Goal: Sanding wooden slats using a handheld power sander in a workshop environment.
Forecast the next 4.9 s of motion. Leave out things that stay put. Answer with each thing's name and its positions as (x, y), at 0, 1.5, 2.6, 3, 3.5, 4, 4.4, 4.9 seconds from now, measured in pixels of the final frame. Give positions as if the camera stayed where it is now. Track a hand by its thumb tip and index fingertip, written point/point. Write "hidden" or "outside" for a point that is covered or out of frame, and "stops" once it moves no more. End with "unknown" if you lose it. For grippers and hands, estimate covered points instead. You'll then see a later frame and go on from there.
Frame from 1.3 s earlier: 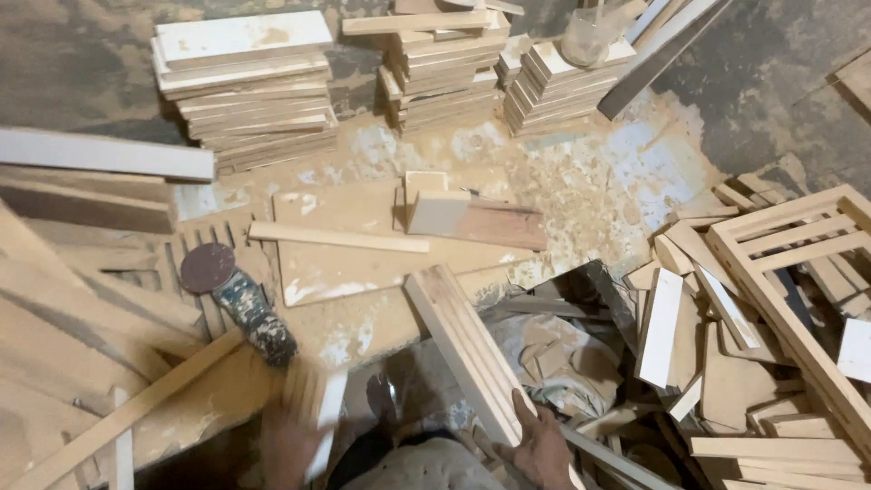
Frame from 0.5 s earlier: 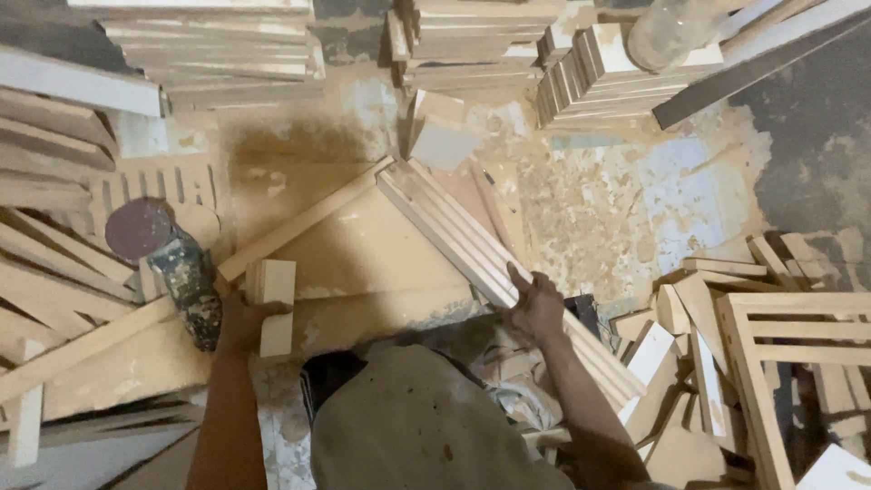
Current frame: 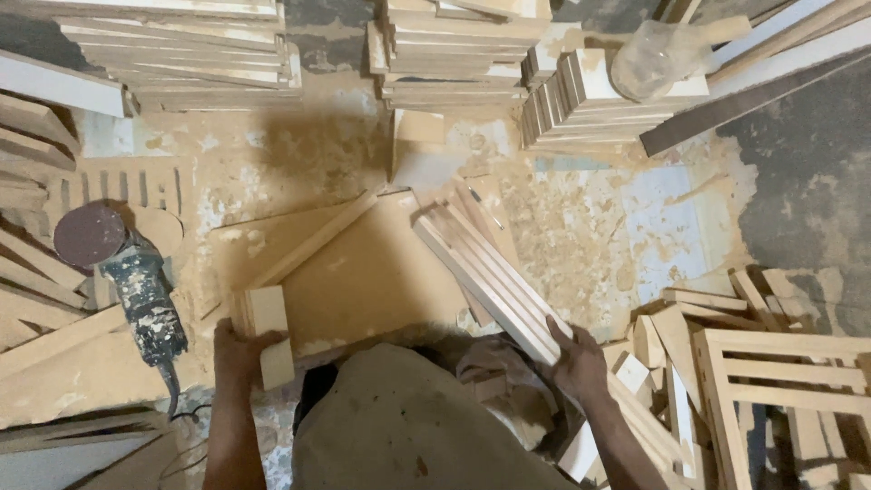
bundle of short wooden slats: (265, 335) (439, 210) (340, 226) (344, 229) (339, 236) stops
bundle of long wooden slats: (544, 333) (557, 398) (378, 296) (379, 294) (400, 293) stops
teal handheld power sander: (142, 293) (142, 293) (142, 293) (142, 293) (135, 288) (107, 290) (254, 309) (324, 311)
worn maroon sanding disc: (90, 235) (90, 235) (90, 235) (90, 235) (97, 238) (76, 228) (337, 251) (390, 278)
L-shaped white wooden piece: (423, 150) (384, 145) stops
single pale wooden slat: (310, 245) (242, 163) stops
reddish-brown wooden plank: (476, 245) (477, 168) stops
left hand: (285, 334)/(247, 325) (452, 225)/(445, 178) (336, 256)/(342, 209) (344, 267)/(332, 207) (172, 305)/(116, 320) (148, 337)/(127, 332) (253, 366)/(225, 321) (318, 352)/(292, 320)
right hand: (536, 367)/(550, 320) (540, 472)/(578, 427) (421, 313)/(392, 269) (419, 317)/(405, 260) (410, 322)/(421, 282) (275, 342)/(278, 316) (310, 253)/(315, 216) (390, 267)/(394, 259)

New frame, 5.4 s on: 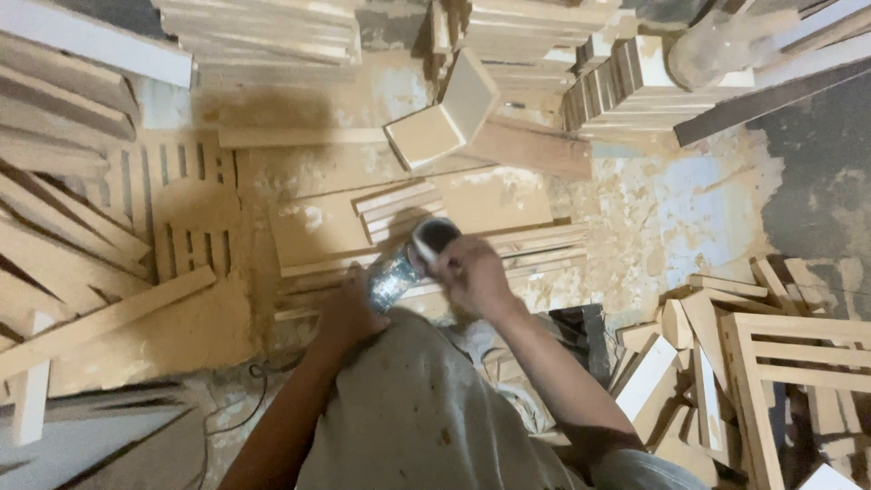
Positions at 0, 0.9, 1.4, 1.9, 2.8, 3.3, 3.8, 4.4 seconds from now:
worn maroon sanding disc: (430, 250) (664, 180) stops
fresh maroon sanding disc: hidden hidden outside outside outside (440, 256) (437, 254) (434, 253)
left hand: (389, 319)/(368, 279) (393, 323)/(364, 293) (386, 322)/(361, 294) (387, 323)/(362, 298) (393, 321)/(360, 285) (383, 324)/(364, 291) (382, 329)/(362, 289) (386, 325)/(359, 284)
right hand: (438, 268)/(441, 268) outside outside outside outside (452, 238)/(457, 233) (446, 236)/(451, 231) (445, 234)/(451, 231)

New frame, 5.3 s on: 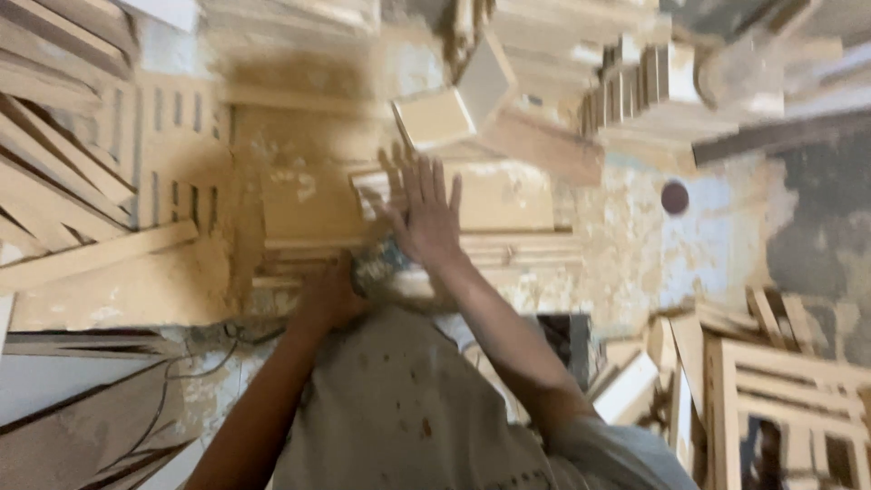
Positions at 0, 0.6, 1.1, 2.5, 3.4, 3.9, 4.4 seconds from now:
bundle of short wooden slats: (381, 191) (381, 191) (381, 191) (403, 190) (424, 265) (416, 263) (408, 265)
teal handheld power sander: (384, 259) (462, 249) (574, 264) (549, 419) (531, 373) (470, 318) (462, 297)
fresh maroon sanding disc: (462, 212) (483, 195) (606, 170) (582, 354) (507, 304) (439, 282) (427, 266)
left hand: (371, 305)/(347, 264) (459, 313)/(436, 269) (521, 339)/(510, 306) (398, 224)/(381, 161) (406, 293)/(406, 228) (400, 293)/(403, 240) (401, 293)/(404, 242)
right hand: (377, 208)/(402, 171) (503, 270)/(486, 250) (546, 275)/(561, 243) (536, 408)/(549, 413) (494, 376)/(526, 369) (452, 355)/(481, 333) (445, 335)/(476, 311)

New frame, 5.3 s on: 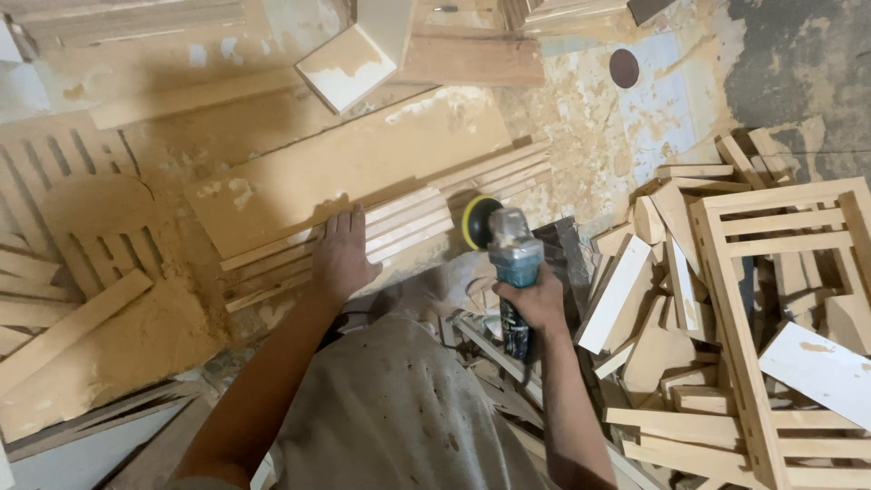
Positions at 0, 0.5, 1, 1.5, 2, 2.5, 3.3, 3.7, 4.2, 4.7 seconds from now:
teal handheld power sander: (514, 268) (545, 339) (531, 364) (516, 332) (463, 259) (465, 258) (534, 325) (536, 318) (490, 270) (464, 231)
fresh maroon sanding disc: (472, 223) (537, 274) (534, 302) (496, 272) (421, 231) (426, 234) (511, 264) (510, 259) (450, 236) (423, 209)
left hand: (379, 265)/(359, 209) (403, 208)/(443, 222) (410, 205)/(436, 217) (394, 253)/(377, 193) (380, 262)/(367, 202) (378, 259)/(368, 205) (441, 243)/(447, 179) (382, 262)/(374, 193) (384, 257)/(373, 203) (383, 256)/(376, 207)
right hand: (489, 291)/(516, 270) (520, 334)/(535, 335) (516, 368)/(523, 362) (490, 335)/(511, 329) (445, 299)/(475, 270) (457, 304)/(483, 275) (506, 327)/(524, 324) (507, 322)/(524, 321) (475, 306)/(500, 277) (457, 275)/(480, 244)

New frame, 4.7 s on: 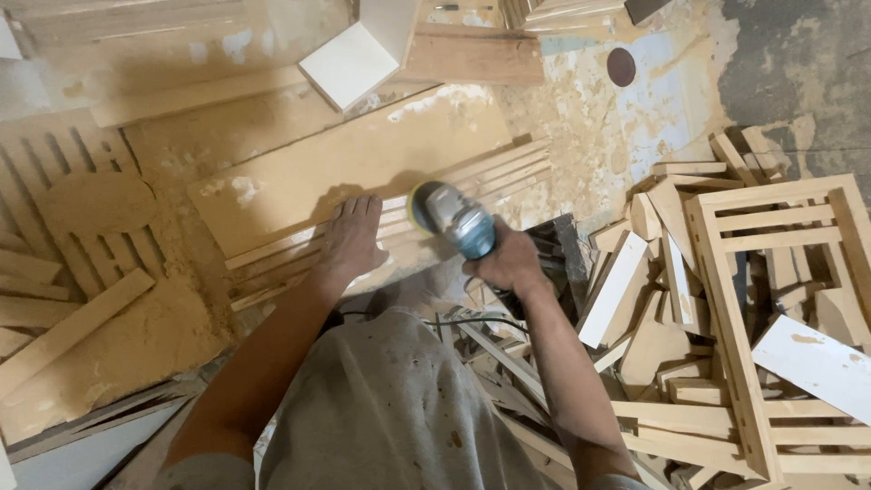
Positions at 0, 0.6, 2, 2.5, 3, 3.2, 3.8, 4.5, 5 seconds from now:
bundle of short wooden slats: (395, 222) (406, 218) (409, 224) (405, 216) (393, 223) (389, 223) (395, 215) (392, 220) (357, 178)
teal handheld power sander: (465, 229) (505, 262) (530, 349) (527, 319) (469, 253) (458, 228) (486, 253) (470, 219) (539, 284)
fresh maroon sanding disc: (425, 207) (464, 236) (521, 290) (506, 260) (429, 228) (416, 208) (445, 228) (432, 199) (520, 219)
left hand: (384, 254)/(377, 206) (384, 255)/(375, 205) (427, 217)/(433, 221) (406, 252)/(379, 192) (384, 253)/(370, 200) (382, 251)/(372, 202) (381, 252)/(373, 204) (379, 250)/(370, 203) (348, 226)/(312, 174)
right hand: (459, 272)/(481, 241) (486, 299)/(510, 272) (512, 347)/(520, 343) (500, 322)/(516, 315) (456, 294)/(481, 268) (447, 271)/(476, 241) (476, 296)/(498, 266) (457, 261)/(484, 235) (520, 280)/(529, 277)

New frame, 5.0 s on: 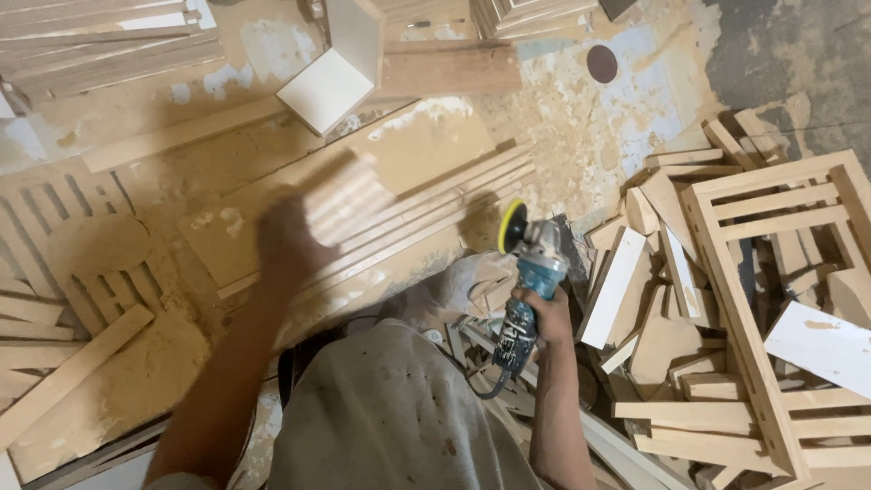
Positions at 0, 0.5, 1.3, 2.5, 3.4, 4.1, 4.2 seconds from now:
bundle of short wooden slats: (340, 201) (283, 193) (179, 208) (56, 468) (80, 429) stops
bundle of long wooden slats: (386, 233) (386, 233) (386, 233) (386, 233) (383, 233) (562, 49) (519, 72)
teal handheld power sander: (532, 290) (544, 330) (555, 338) (514, 287) (565, 356) (529, 399) (521, 398)
fresh maroon sanding disc: (508, 226) (542, 258) (554, 274) (493, 222) (576, 285) (555, 333) (544, 336)
left hand: (338, 247)/(299, 201) (303, 224)/(253, 170) (252, 217)/(213, 195) (124, 413)/(122, 396) (425, 240)/(408, 174) (469, 227)/(407, 132) (453, 235)/(391, 148)
right hand: (511, 287)/(523, 284) (537, 319)/(540, 316) (553, 325)/(548, 330) (511, 276)/(502, 272) (563, 351)/(564, 340) (526, 396)/(515, 386) (522, 392)/(516, 382)

